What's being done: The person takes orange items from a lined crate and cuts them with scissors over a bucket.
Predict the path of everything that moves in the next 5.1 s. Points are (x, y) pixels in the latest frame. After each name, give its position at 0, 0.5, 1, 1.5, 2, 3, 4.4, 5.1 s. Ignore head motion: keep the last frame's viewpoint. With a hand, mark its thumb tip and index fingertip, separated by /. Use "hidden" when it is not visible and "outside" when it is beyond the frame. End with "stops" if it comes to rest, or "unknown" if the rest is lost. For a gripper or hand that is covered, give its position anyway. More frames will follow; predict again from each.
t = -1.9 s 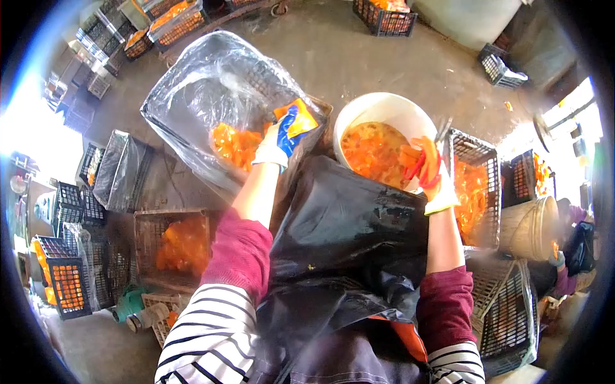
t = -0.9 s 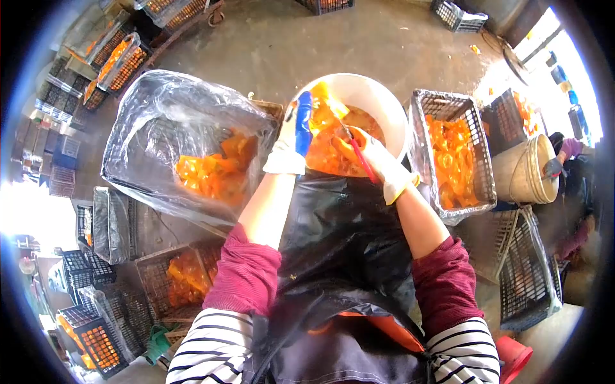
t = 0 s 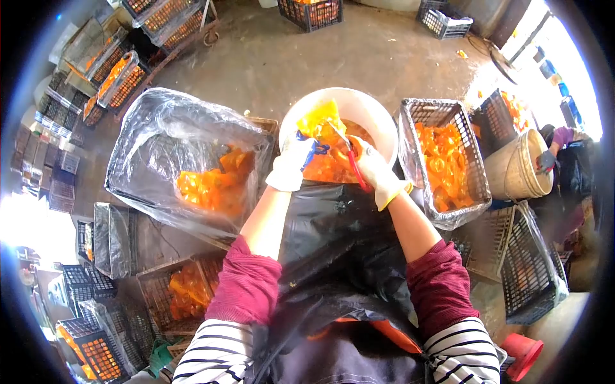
orange pouch: (322, 121) (316, 123) (324, 116) (308, 118) (311, 116) stops
left hand: (312, 137)/(310, 118) (309, 133)/(307, 116) (329, 133)/(329, 122) (307, 131)/(308, 121) (305, 129)/(309, 128) (302, 135)/(303, 125) (310, 137)/(310, 137) (307, 130)/(307, 116)
right hand: (342, 146)/(341, 144) (344, 146)/(342, 142) (345, 146)/(346, 140) (340, 159)/(346, 150) (348, 147)/(340, 145) (353, 151)/(347, 154) (352, 147)/(347, 145) (339, 154)/(343, 145)

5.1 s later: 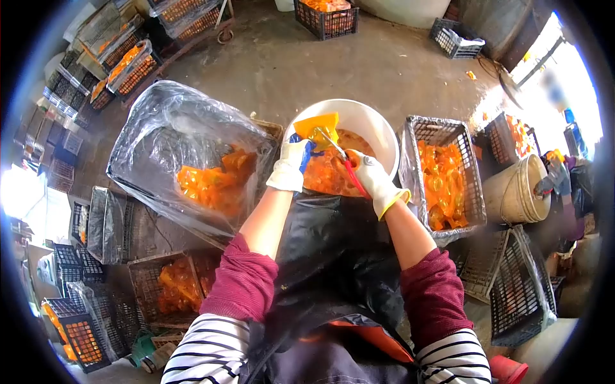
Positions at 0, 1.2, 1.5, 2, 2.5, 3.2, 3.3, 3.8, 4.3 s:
red-handled scissors: (344, 156) (344, 161) (344, 162) (346, 164) (344, 164) (351, 151) (359, 153) (354, 153) (401, 154)
orange pouch: (318, 130) (324, 137) (324, 136) (322, 133) (322, 131) (330, 121) (340, 117) (337, 126) (461, 146)
left hand: (311, 138)/(312, 125) (313, 141)/(313, 126) (314, 140)/(315, 127) (306, 139)/(304, 132) (316, 131)/(320, 127) (317, 133)/(320, 126) (314, 129)/(320, 123) (316, 135)/(323, 132) (321, 138)/(328, 135)
right hand: (340, 165)/(345, 157) (336, 165)/(340, 157) (338, 167)/(336, 160) (345, 163)/(342, 155) (339, 169)/(336, 162) (360, 155)/(355, 151) (367, 155)/(360, 149) (365, 159)/(356, 153) (421, 139)/(401, 134)

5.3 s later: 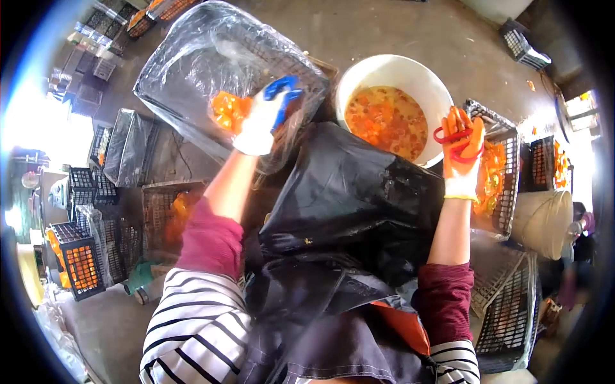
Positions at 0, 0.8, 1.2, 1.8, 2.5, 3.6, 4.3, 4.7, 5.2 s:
red-handled scissors: (463, 134) (435, 101) (422, 122) (401, 125) (405, 117) (406, 119) (409, 118) (405, 118) (405, 122)
orange pouch: hidden (285, 93) (322, 57) (377, 88) (387, 78) (392, 84) (398, 90) stops
left hand: (290, 86)/(294, 82) (284, 87)/(277, 90) (314, 49)/(314, 51) (372, 66)/(370, 76) (378, 72)/(378, 69) (382, 79)/(381, 77) (386, 94)/(386, 82) (379, 92)/(378, 86) (381, 86)/(381, 81)
right hand: (481, 122)/(462, 113) (440, 83)/(424, 86) (420, 104)/(410, 100) (403, 129)/(399, 122) (405, 119)/(402, 112) (407, 118)/(403, 115) (406, 114)/(401, 110) (406, 119)/(403, 112) (404, 120)/(394, 117)

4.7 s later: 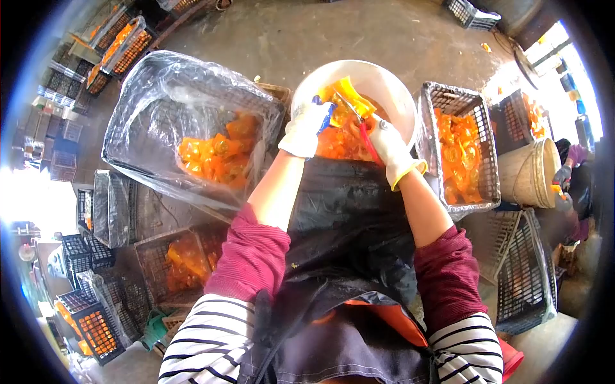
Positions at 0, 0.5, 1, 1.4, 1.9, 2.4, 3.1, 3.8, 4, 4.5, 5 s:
red-handled scissors: (361, 123) (362, 126) (364, 126) (362, 117) (429, 126) (395, 105) (383, 99) (380, 117) (377, 126) (358, 132) (356, 123)
orange pouch: (346, 102) (347, 101) (349, 96) (346, 91) (472, 129) hidden hidden hidden hidden hidden hidden
orange pouch: hidden hidden hidden hidden hidden hidden hidden (268, 90) (307, 94) (312, 91) (331, 88)
left hand: (330, 104)/(328, 98) (331, 97)/(330, 92) (342, 96)/(343, 92) (335, 100)/(330, 85) (278, 95)/(282, 84) (233, 122)/(220, 109) (255, 136)/(251, 128) (260, 73)/(271, 77) (295, 81)/(301, 78) (289, 80)/(303, 73) (319, 79)/(324, 83)
right hand: (362, 123)/(358, 117) (360, 126)/(350, 124) (369, 119)/(363, 114) (365, 120)/(360, 113) (450, 110)/(426, 98) (404, 84)/(382, 81) (382, 81)/(367, 86) (381, 105)/(366, 106) (372, 123)/(363, 120) (352, 136)/(356, 127) (350, 120)/(346, 115)

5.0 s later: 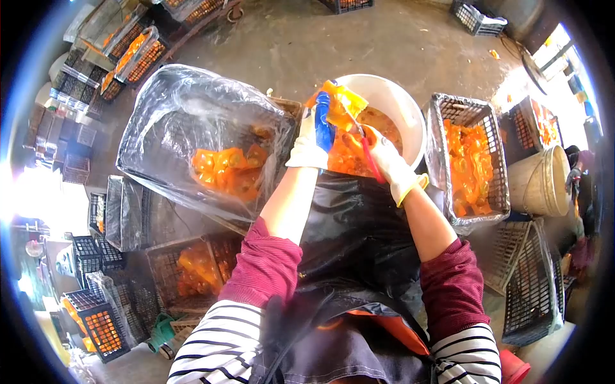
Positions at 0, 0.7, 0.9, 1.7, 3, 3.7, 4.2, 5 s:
red-handled scissors: (363, 138) (368, 136) (368, 137) (369, 134) (367, 139) (370, 133) (430, 132) (379, 5)
orange pouch: (339, 104) (344, 104) (336, 102) (351, 106) (356, 112) (359, 107) (458, 105) hidden
left hand: (327, 96)/(332, 99) (346, 114)/(337, 98) (344, 109)/(336, 94) (350, 117)/(342, 98) (342, 107)/(342, 98) (350, 115)/(341, 101) (349, 117)/(348, 111) (341, 108)/(346, 108)
right hand: (357, 136)/(354, 130) (367, 136)/(362, 131) (368, 137)/(365, 131) (364, 134)/(365, 129) (364, 137)/(356, 138) (367, 137)/(366, 130) (446, 119)/(432, 113) (391, 59)/(380, 62)

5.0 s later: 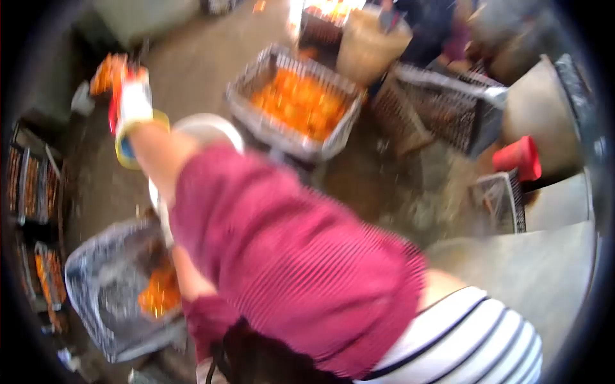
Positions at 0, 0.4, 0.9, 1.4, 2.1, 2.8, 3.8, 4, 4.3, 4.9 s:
red-handled scissors: (115, 101) (197, 124) (177, 155) (163, 150) (159, 165) (155, 172) (189, 162) (194, 162) (200, 164) (189, 179)
orange pouch: hidden hidden hidden hidden hidden (158, 243) (82, 252) (129, 211) (152, 192) (148, 184)
left hand: (165, 182)/(169, 178) (151, 199)/(146, 191) (153, 250)/(141, 251) (157, 245)/(149, 246) (152, 239)/(155, 237) (153, 240)/(153, 234) (75, 241)/(82, 241) (118, 202)/(123, 195) (130, 194)/(138, 179) (134, 184)/(142, 172)
right hand: (151, 124)/(151, 131) (183, 98)/(178, 113) (170, 157)/(168, 161) (159, 154)/(158, 157) (149, 169)/(154, 171) (144, 178)/(148, 179) (188, 162)/(181, 161) (190, 162)/(182, 162) (195, 167)/(192, 167) (187, 184)/(186, 185)

